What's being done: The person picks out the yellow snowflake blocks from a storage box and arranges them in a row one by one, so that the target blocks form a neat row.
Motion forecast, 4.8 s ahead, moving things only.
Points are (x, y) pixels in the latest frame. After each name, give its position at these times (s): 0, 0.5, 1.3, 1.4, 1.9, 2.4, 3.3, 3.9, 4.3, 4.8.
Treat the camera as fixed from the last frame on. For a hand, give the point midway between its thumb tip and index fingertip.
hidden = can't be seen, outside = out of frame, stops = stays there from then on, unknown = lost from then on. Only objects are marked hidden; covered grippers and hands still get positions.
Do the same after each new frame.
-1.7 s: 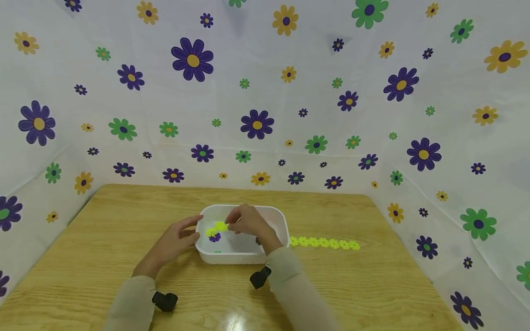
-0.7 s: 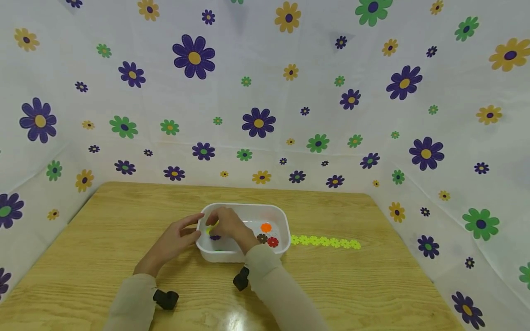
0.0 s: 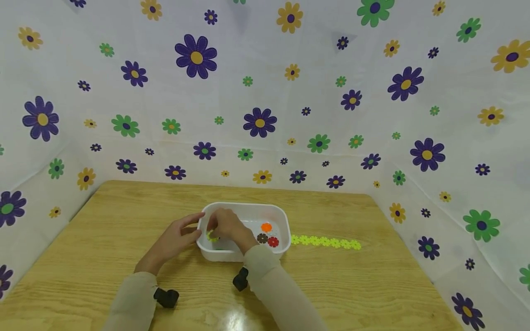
yellow snowflake block: (213, 237) (231, 224) (280, 223) (285, 224) (311, 227) (330, 229) (354, 234) (363, 239) (366, 243) (366, 245)
right hand: (213, 232) (233, 218) (281, 217) (287, 218) (312, 221) (330, 224) (354, 228) (364, 231) (367, 237) (367, 240)

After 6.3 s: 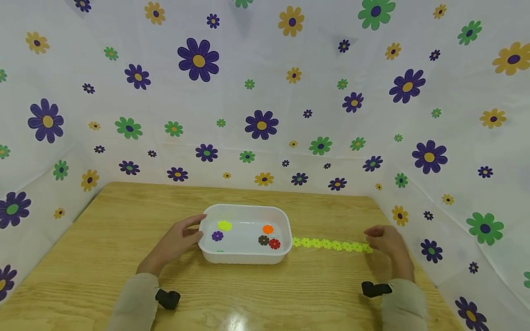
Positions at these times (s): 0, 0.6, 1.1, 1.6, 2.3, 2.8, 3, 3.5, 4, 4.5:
yellow snowflake block: (224, 225) (224, 225) (224, 225) (224, 225) (223, 225) (223, 235) (225, 237) (238, 233) (256, 228) (283, 226)
right hand: (365, 233) (305, 217) (267, 218) (242, 221) (225, 225) (225, 231) (227, 231) (240, 226) (258, 222) (284, 220)

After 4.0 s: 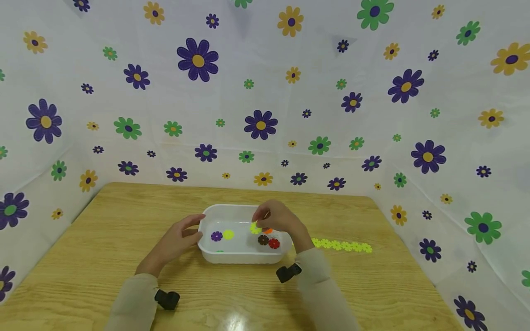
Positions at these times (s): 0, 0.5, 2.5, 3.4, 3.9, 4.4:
yellow snowflake block: (256, 228) (282, 226) (368, 244) (377, 247) stops
right hand: (257, 222) (283, 220) (369, 237) (381, 243) (379, 240) (344, 223)

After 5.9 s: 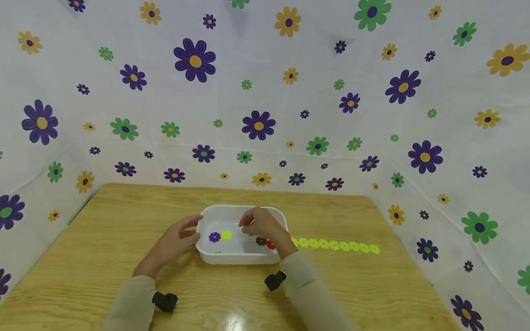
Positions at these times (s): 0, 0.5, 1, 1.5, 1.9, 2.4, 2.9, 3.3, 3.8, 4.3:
yellow snowflake block: (227, 235) (226, 235) (224, 238) (224, 238) (230, 234) (243, 229) (263, 224) (287, 222) (319, 229) (349, 237)
right hand: (244, 227) (229, 231) (228, 234) (230, 232) (234, 228) (246, 223) (265, 218) (289, 215) (319, 222) (349, 230)

